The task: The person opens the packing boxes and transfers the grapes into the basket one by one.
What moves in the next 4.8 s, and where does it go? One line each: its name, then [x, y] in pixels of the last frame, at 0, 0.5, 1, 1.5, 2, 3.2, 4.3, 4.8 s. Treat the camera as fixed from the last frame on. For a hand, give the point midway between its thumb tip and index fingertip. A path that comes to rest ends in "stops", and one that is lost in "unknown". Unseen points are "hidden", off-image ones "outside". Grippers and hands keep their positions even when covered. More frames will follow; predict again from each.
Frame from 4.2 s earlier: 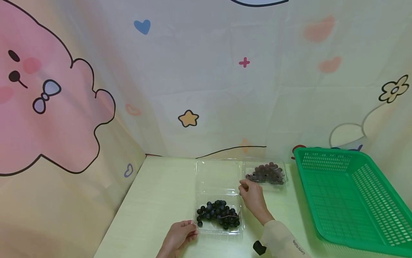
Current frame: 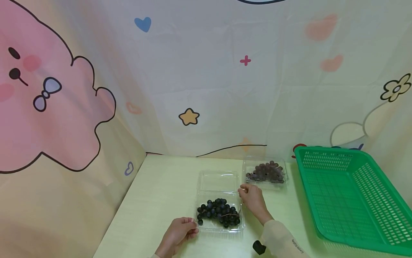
left hand: [201, 217] [199, 213] [195, 203] [197, 196] stops

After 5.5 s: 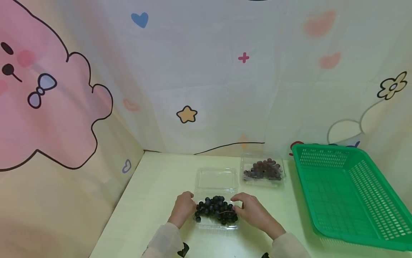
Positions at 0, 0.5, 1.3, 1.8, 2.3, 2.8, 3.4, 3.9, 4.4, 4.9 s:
right hand: [232, 199] [232, 204] [233, 207] [236, 206] [235, 205] [233, 204] [229, 205] [227, 205] stops

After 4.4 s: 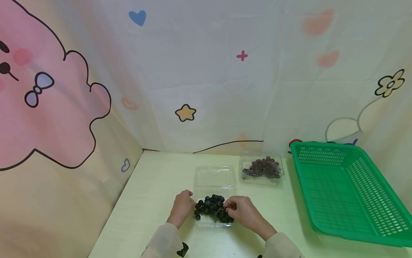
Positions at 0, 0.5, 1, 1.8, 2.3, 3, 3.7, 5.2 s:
bunch of black grapes: [214, 207] [214, 207] [215, 208] [217, 208] [220, 205] [223, 200] [228, 193] [249, 188]
right hand: [226, 204] [224, 203] [224, 199] [223, 194] [223, 191] [226, 185] [232, 177] [253, 171]

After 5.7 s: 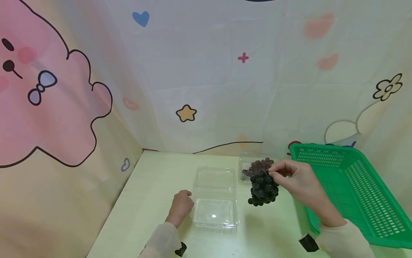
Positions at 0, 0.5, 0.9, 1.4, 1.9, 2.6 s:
bunch of black grapes: [264, 188] [280, 186] [296, 184] [318, 180] [337, 181] [358, 183]
right hand: [268, 170] [285, 168] [303, 166] [325, 160] [346, 161] [368, 161]

